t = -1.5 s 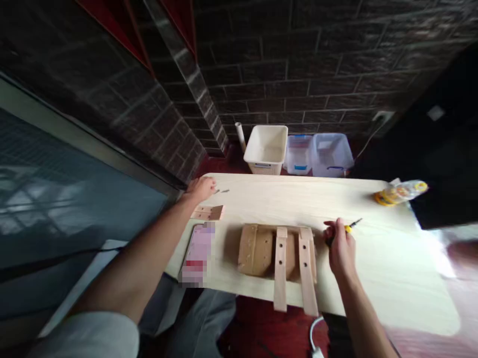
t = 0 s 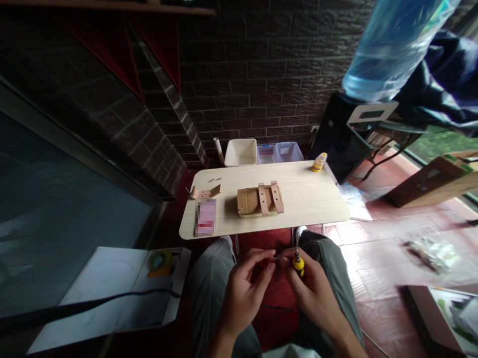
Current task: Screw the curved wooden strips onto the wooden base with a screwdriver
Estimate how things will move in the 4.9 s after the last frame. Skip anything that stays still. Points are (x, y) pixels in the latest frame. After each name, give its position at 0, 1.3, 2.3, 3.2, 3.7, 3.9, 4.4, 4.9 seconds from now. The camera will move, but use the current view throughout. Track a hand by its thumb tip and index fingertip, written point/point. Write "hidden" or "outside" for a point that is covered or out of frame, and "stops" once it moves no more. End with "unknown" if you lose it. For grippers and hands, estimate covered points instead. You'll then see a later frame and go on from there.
yellow and black screwdriver: (299, 265) (292, 305) (304, 264) (272, 170) (290, 174) (294, 177) (288, 179) (290, 180)
small metal screw: hidden (259, 284) (264, 256) (257, 180) (266, 179) (269, 179) (276, 179) (278, 179)
left hand: (271, 265)/(276, 257) (254, 282)/(255, 276) (260, 252)/(258, 251) (258, 185)/(254, 186) (256, 193)/(257, 190) (259, 195)/(261, 193) (258, 199)/(261, 195) (259, 201)/(263, 197)
right hand: (282, 263)/(276, 264) (289, 315)/(276, 296) (302, 268)/(306, 256) (263, 176)/(261, 174) (286, 173)/(284, 175) (293, 174)/(290, 177) (286, 174)/(283, 178) (287, 175)/(285, 178)

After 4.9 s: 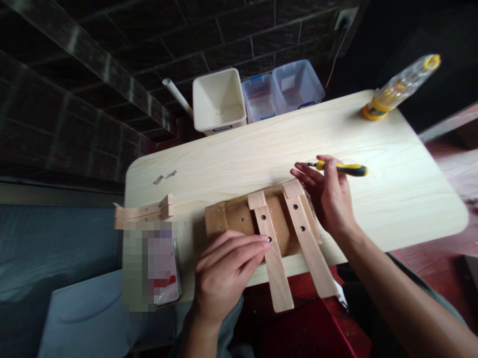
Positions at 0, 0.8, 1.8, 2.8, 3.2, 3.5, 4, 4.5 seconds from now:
yellow and black screwdriver: (338, 168) (341, 168) hidden (279, 236) (282, 239) (291, 232) (285, 238) (308, 234)
small metal screw: (301, 164) (303, 163) hidden hidden hidden hidden hidden (265, 245)
left hand: (262, 248)/(272, 248) (264, 248)/(273, 248) (266, 244)/(272, 244) (256, 247)/(261, 234) (256, 246)/(262, 238) (257, 246)/(261, 244) stops

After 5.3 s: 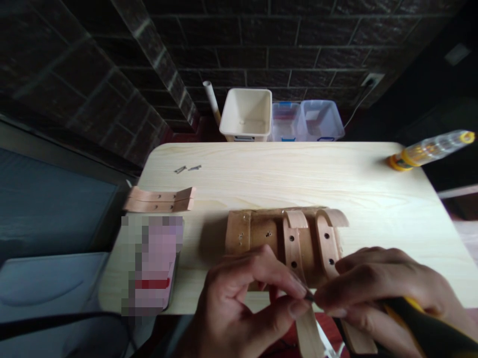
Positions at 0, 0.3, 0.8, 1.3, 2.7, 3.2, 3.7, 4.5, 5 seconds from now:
yellow and black screwdriver: (407, 312) (401, 298) (408, 267) (400, 255) (319, 273) (317, 276) (314, 272) (334, 247) (342, 242)
small metal screw: (306, 292) (308, 282) (326, 259) (320, 248) hidden hidden hidden hidden hidden
left hand: (313, 305)/(307, 310) (309, 296)/(306, 294) (271, 247)/(276, 236) (257, 236)/(265, 231) (288, 272)/(296, 272) (290, 274)/(296, 272) (293, 275)/(298, 277) (293, 265)/(304, 265) (291, 267)/(306, 266)
right hand: (332, 326)/(321, 327) (323, 306)/(325, 297) (342, 263)/(343, 258) (333, 261)/(333, 256) (313, 279)/(298, 264) (315, 275)/(294, 264) (312, 274)/(296, 271) (332, 256)/(334, 260) (337, 253)/(335, 252)

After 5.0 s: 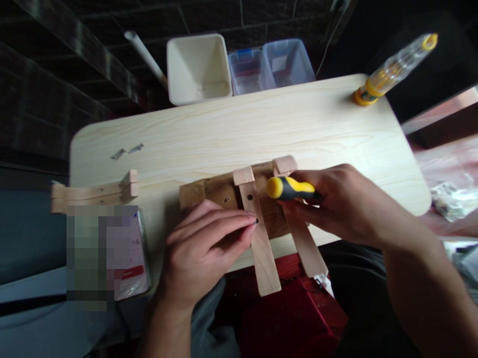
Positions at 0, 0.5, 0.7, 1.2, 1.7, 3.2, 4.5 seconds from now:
yellow and black screwdriver: (293, 189) (285, 197) (268, 208) (268, 207) (265, 209) (261, 212) (264, 203)
left hand: (248, 226)/(256, 222) (248, 225)/(257, 220) (249, 222)/(254, 220) (249, 225)/(256, 224) (249, 224)/(252, 227) (248, 223)/(250, 230) (248, 225)/(254, 224)
right hand: (288, 201)/(288, 201) (279, 210)/(283, 209) (265, 221)/(277, 220) (262, 221)/(281, 225) (257, 226)/(270, 224) (256, 227)/(267, 230) (258, 226)/(262, 226)

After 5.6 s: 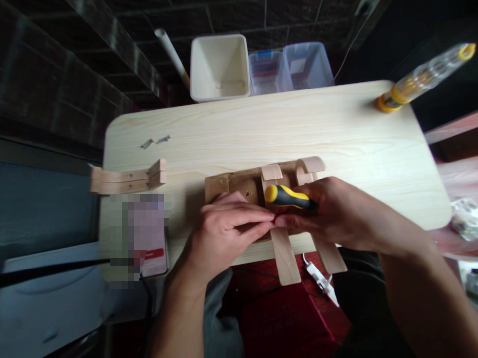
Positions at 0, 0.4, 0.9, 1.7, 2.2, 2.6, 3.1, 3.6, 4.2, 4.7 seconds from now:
yellow and black screwdriver: (288, 197) (289, 196) (285, 201) (284, 198) (325, 178) (397, 146) (467, 110) (460, 113) (326, 204) (310, 218)
left hand: (274, 220)/(277, 221) (273, 217)/(277, 219) (273, 217)/(275, 220) (273, 217)/(275, 218) (270, 220)/(278, 215) (280, 221)/(284, 214) (278, 220)/(282, 215) (274, 220)/(282, 216) (275, 221)/(279, 219) (273, 221)/(277, 221)
right hand: (279, 221)/(283, 220) (278, 218)/(282, 220) (278, 222)/(286, 227) (280, 220)/(278, 215) (304, 208)/(327, 217) (344, 178)/(349, 200) (404, 126)/(370, 163) (434, 116)/(422, 99) (310, 237)/(289, 210) (299, 237)/(275, 216)

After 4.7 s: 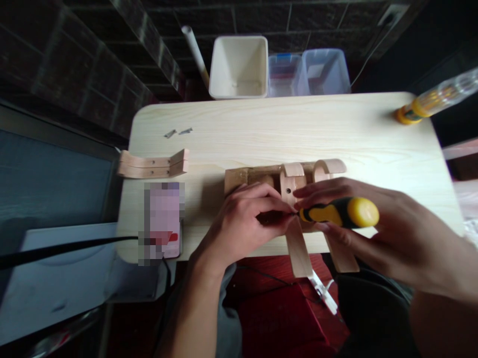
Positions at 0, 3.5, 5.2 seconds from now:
yellow and black screwdriver: (335, 213) (321, 225) (327, 229)
right hand: (322, 230)/(301, 208) (343, 248)/(306, 229) (340, 250)/(316, 214)

